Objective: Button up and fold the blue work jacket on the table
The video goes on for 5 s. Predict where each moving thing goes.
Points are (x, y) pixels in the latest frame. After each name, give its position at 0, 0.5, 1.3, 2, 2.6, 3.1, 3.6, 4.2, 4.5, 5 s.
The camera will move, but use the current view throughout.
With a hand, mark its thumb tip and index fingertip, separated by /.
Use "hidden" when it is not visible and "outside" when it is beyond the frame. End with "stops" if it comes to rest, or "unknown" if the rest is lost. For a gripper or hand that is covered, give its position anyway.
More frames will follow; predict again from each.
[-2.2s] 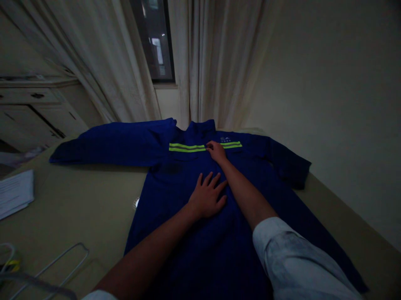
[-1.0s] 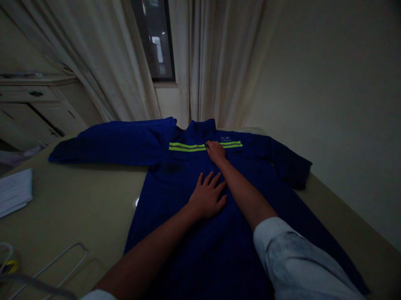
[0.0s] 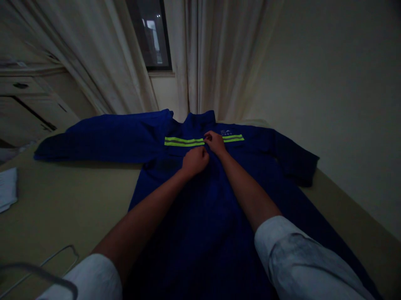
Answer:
dark blue work jacket with reflective stripes: (212, 200) (211, 195) (217, 197) (221, 207) (221, 217) (215, 213) (213, 201) stops
left hand: (205, 154)/(206, 155) (201, 148)/(204, 140) (210, 150)/(206, 141) (245, 227)/(247, 201) (234, 236)/(237, 202) (202, 208)/(198, 186) (216, 217)/(226, 195) (221, 231)/(232, 216) (220, 230)/(235, 213) (235, 276)/(253, 251)
right hand: (205, 140)/(203, 136) (206, 141)/(204, 138) outside outside outside (209, 252)/(205, 204) (201, 163)/(201, 152) (228, 156)/(223, 147) (223, 154)/(222, 150) (216, 156)/(214, 152)

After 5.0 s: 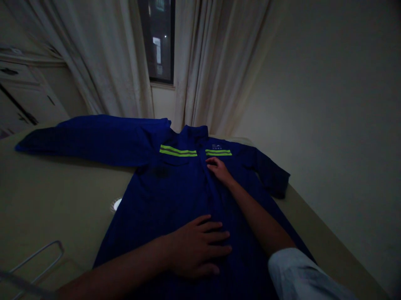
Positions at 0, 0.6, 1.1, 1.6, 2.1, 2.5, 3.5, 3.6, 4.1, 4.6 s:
dark blue work jacket with reflective stripes: (204, 206) (204, 206) (205, 207) (205, 207) (204, 212) (208, 214) (209, 214) (209, 214) (209, 214) (208, 219)
left hand: (218, 271)/(234, 249) (219, 281)/(236, 263) (219, 281)/(235, 266) (219, 280)/(238, 265) (218, 276)/(233, 259) outside (229, 294)/(231, 289) (229, 293)/(231, 289) outside/(231, 296) (233, 296)/(230, 292)
right hand: (208, 165)/(206, 161) (209, 167)/(205, 165) (207, 168)/(204, 167) (207, 168)/(204, 166) (208, 169)/(206, 167) outside outside outside outside outside

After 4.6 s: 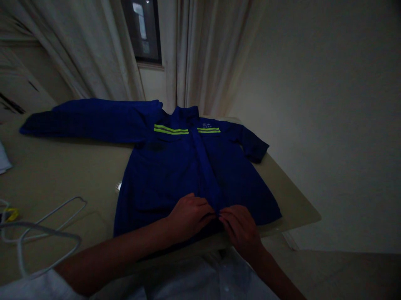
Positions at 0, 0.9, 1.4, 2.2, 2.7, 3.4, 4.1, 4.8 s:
left hand: (214, 217)/(213, 216) (218, 222)/(216, 221) (216, 241)/(213, 241) (225, 240)/(219, 237) (222, 237)/(217, 237) (226, 240)/(223, 238) (229, 249)/(222, 245) unknown
right hand: (223, 217)/(218, 217) (223, 222)/(217, 220) (220, 231)/(211, 222) (220, 220)/(223, 224) (214, 220)/(220, 225) (213, 218)/(222, 224) (216, 211)/(221, 214) (196, 139)/(198, 141)

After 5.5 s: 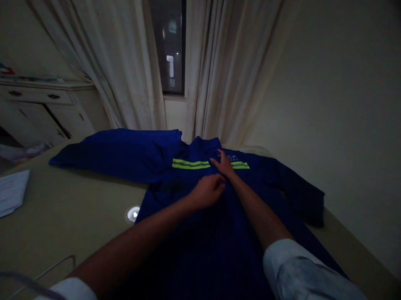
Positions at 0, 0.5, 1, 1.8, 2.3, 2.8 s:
dark blue work jacket with reflective stripes: (216, 221) (216, 216) (212, 219) (223, 239) (224, 250) (223, 258)
left hand: (222, 187)/(225, 186) (196, 149)/(191, 145) (200, 149)/(201, 142) (232, 239)/(241, 223) (224, 249)/(230, 222) (203, 187)/(209, 179)
right hand: (212, 157)/(215, 151) (213, 158)/(211, 156) (204, 164)/(204, 165) (227, 145)/(223, 147) outside outside

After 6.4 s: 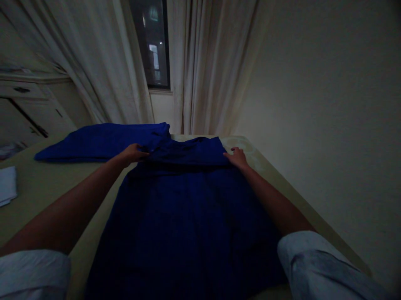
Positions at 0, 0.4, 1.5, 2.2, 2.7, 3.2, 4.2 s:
dark blue work jacket with reflective stripes: (189, 212) (194, 217) (204, 218) (191, 166) (231, 191) (239, 168) (255, 169)
bright blue work jacket with flap pockets: (105, 142) (105, 142) (105, 142) (105, 142) (105, 142) (105, 142) (179, 210)
right hand: (224, 154)/(231, 151) (228, 157)/(230, 157) (324, 249)/(320, 208) (226, 179)/(226, 164) (254, 161)/(254, 151) (235, 186)/(224, 176) (226, 175)/(228, 168)

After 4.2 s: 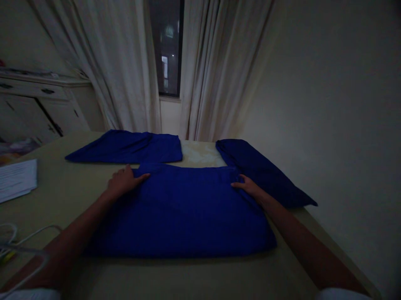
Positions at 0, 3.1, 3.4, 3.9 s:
bright blue work jacket with flap pockets: (185, 211) (192, 205) (192, 206) (197, 209)
left hand: (152, 174)/(136, 168) (142, 150)/(136, 147) (119, 138)/(121, 127) (200, 181)/(202, 181)
right hand: (230, 182)/(232, 175) (266, 150)/(267, 146) (206, 152)/(207, 147) (199, 166)/(201, 168)

